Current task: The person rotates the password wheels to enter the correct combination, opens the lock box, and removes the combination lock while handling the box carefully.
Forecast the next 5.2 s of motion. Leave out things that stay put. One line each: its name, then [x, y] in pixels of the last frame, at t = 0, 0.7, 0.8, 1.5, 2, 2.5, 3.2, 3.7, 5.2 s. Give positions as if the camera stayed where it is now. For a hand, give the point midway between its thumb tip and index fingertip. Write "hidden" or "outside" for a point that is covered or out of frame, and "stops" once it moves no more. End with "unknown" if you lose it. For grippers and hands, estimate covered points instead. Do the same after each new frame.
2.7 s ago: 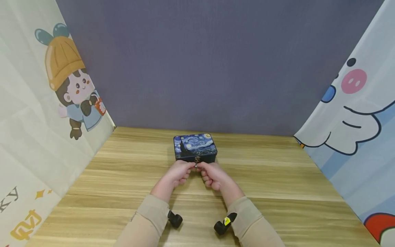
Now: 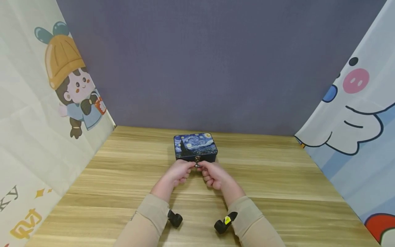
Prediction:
right hand: [199, 169] [200, 169] [200, 169] [200, 169] [199, 168] [205, 161] [205, 162] [200, 166] [199, 169]

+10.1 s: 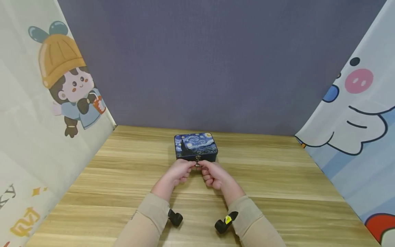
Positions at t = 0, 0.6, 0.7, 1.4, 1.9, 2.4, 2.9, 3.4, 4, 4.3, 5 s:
right hand: [199, 167] [203, 165] [203, 165] [200, 168] [200, 168] [200, 168] [200, 169] [200, 168] [200, 168] [200, 168] [209, 159]

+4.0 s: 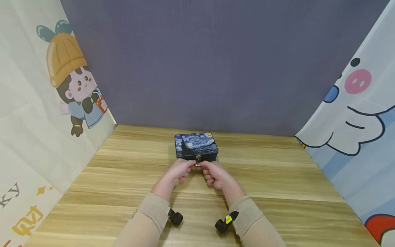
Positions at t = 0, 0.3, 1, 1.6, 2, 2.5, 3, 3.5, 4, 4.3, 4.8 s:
right hand: [200, 168] [201, 168] [209, 159] [203, 165] [200, 168] stops

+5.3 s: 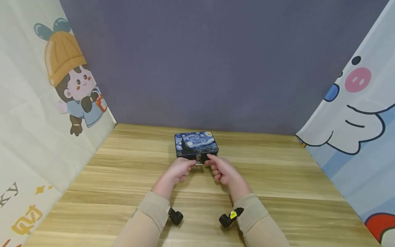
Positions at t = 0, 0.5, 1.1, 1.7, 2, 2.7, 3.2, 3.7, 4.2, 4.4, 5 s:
right hand: [207, 160] [207, 159] [204, 163] [200, 168] [200, 168] [200, 168] [200, 168] [200, 168] [200, 166] stops

